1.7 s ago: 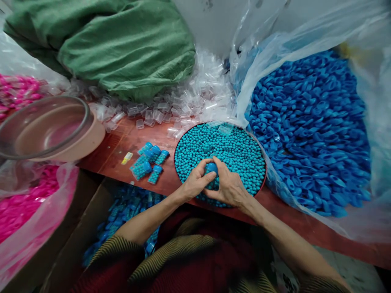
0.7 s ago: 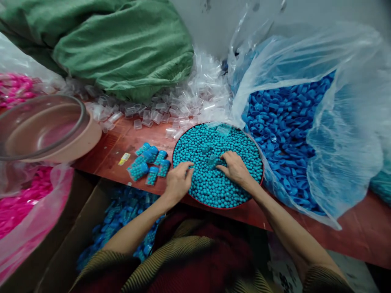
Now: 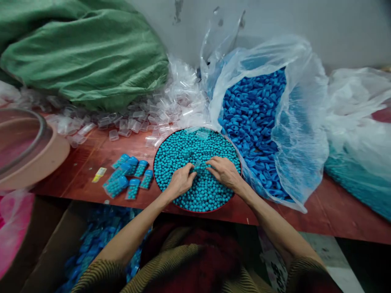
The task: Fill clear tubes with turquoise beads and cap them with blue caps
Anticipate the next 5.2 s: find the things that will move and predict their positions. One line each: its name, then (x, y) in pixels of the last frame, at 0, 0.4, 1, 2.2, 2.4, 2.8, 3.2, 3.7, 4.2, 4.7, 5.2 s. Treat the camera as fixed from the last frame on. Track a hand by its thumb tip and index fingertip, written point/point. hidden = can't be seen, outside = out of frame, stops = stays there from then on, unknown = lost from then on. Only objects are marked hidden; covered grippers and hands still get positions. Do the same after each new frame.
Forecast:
clear tube for turquoise beads: (200, 168) (191, 166) (196, 167) (195, 171) (193, 173) (196, 177) (195, 179) (193, 183) (137, 167) (141, 169) (141, 169)
blue cap: hidden hidden (223, 142) (198, 165) (196, 169) (195, 172) (194, 170) (192, 176) (143, 165) stops
left hand: (195, 173)/(196, 170) (194, 169)/(191, 167) (197, 171)/(196, 165) (198, 172)/(197, 162) (198, 173)/(198, 164) (196, 177)/(197, 169) (195, 177)/(196, 163) (196, 178)/(195, 175) (139, 169)/(135, 161) (189, 183)/(188, 174) (190, 182)/(195, 168)
right hand: (209, 167)/(206, 163) (247, 134)/(252, 133) (229, 144)/(226, 137) (201, 168)/(200, 170) (200, 173)/(196, 174) (206, 177)/(200, 169) (188, 190)/(192, 164) (183, 195)/(189, 171) (200, 166)/(194, 161) (197, 166)/(194, 168) (195, 170)/(196, 172)

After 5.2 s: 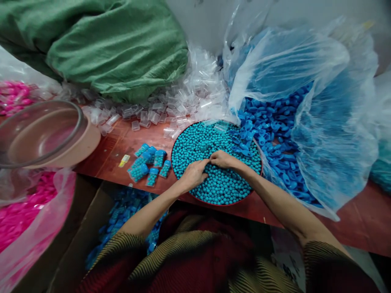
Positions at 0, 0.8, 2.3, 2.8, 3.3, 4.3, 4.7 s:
clear tube for turquoise beads: (208, 162) (208, 162) (201, 163) (196, 162) (202, 162) (208, 169) (208, 163)
blue cap: hidden hidden (225, 154) (219, 149) (209, 157) (209, 165) (210, 160)
left hand: (206, 174)/(211, 161) (212, 163)/(211, 160) (205, 163)/(206, 161) (203, 163)/(204, 160) (209, 164)/(210, 160) (212, 168)/(213, 161) (212, 169)/(211, 152)
right hand: (211, 162)/(212, 165) (231, 151)/(229, 151) (237, 147)/(233, 143) (222, 148)/(225, 146) (215, 162)/(208, 155) (220, 172)/(212, 165) (213, 167)/(210, 153)

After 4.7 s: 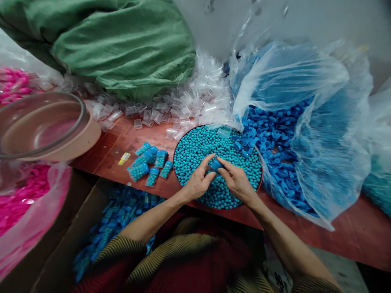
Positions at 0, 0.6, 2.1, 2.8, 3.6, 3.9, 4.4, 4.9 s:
clear tube for turquoise beads: (213, 167) (210, 176) (152, 158) stops
blue cap: (214, 164) (210, 168) (154, 151) stops
blue cap: hidden hidden (232, 151) (216, 157) (214, 161) (216, 157) (215, 162) (213, 161)
left hand: (215, 174)/(214, 156) (214, 171)/(213, 165) (217, 160)/(216, 158) (218, 160)/(217, 153) (217, 165)/(216, 157) (217, 165)/(215, 152) (220, 165)/(218, 157) (216, 163)/(217, 159)
right hand: (216, 171)/(214, 157) (200, 184)/(211, 160) (230, 152)/(228, 150) (222, 160)/(217, 156) (223, 162)/(221, 155) (217, 164)/(217, 157) (207, 179)/(213, 155) (205, 176)/(213, 154)

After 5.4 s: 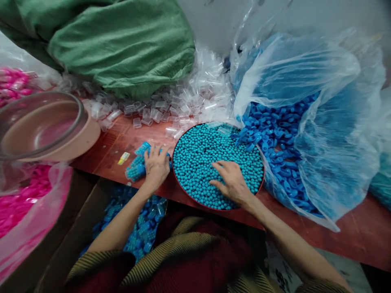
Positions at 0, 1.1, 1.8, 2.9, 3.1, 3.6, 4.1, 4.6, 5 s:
clear tube for turquoise beads: (164, 156) (146, 146) hidden hidden hidden hidden hidden hidden hidden
clear tube for turquoise beads: hidden hidden (214, 126) (212, 150) (212, 148) (212, 153) (213, 157) (203, 149) (204, 153)
bead-filled tube with blue cap: (136, 172) (124, 169) (125, 184) stops
bead-filled tube with blue cap: (142, 149) (126, 157) (126, 171) stops
left hand: (166, 155)/(167, 146) (157, 153)/(152, 145) (166, 140)/(167, 138) (209, 145)/(209, 144) (217, 152)/(212, 145) (208, 161)/(209, 154) (210, 164)/(212, 149) (201, 156)/(202, 147) (203, 160)/(204, 150)
right hand: (210, 182)/(211, 165) (216, 146)/(215, 138) (219, 128)/(215, 122) (214, 151)/(215, 143) (214, 153)/(212, 145) (223, 136)/(220, 131) (212, 149)/(212, 158) (203, 141)/(202, 138) (222, 125)/(225, 121)

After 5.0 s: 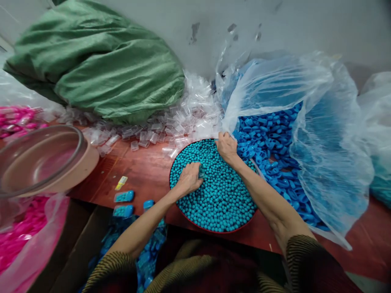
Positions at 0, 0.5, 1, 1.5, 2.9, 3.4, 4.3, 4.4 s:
clear tube for turquoise beads: (200, 171) (203, 171) (206, 171) (188, 167) hidden hidden (208, 171) (207, 172)
left hand: (200, 178)/(201, 168) (204, 179)/(205, 165) (206, 180)/(204, 158) (189, 175)/(188, 161) (212, 176)/(214, 166) (217, 182)/(214, 158) (206, 176)/(207, 168) (207, 174)/(207, 167)
right hand: (216, 142)/(218, 137) (216, 155)/(212, 147) (210, 167)/(205, 168) (193, 155)/(189, 153) (208, 164)/(202, 157) (226, 155)/(227, 146) (218, 172)/(211, 163) (215, 172)/(209, 164)

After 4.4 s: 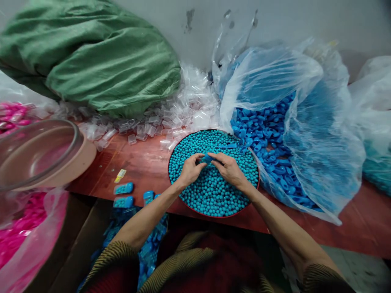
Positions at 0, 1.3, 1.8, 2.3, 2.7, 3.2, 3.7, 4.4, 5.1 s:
clear tube for turquoise beads: (205, 161) (210, 170) (211, 165) (212, 175) (178, 167) (140, 184) stops
blue cap: (207, 159) (210, 166) (212, 161) (211, 169) (181, 166) (144, 188) stops
blue cap: hidden hidden hidden hidden hidden hidden (224, 154) (215, 151) (207, 155)
left hand: (205, 164)/(206, 157) (213, 169)/(213, 161) (215, 168)/(213, 153) (216, 172)/(212, 167) (181, 170)/(180, 162) (203, 163)/(203, 158) (209, 163)/(209, 158) (203, 158)/(204, 156) (211, 162)/(207, 149)
right hand: (214, 161)/(207, 153) (220, 172)/(214, 165) (206, 180)/(210, 154) (205, 185)/(209, 163) (206, 176)/(206, 159) (224, 148)/(224, 148) (229, 153)/(229, 148) (217, 155)/(215, 148) (214, 158)/(208, 156)

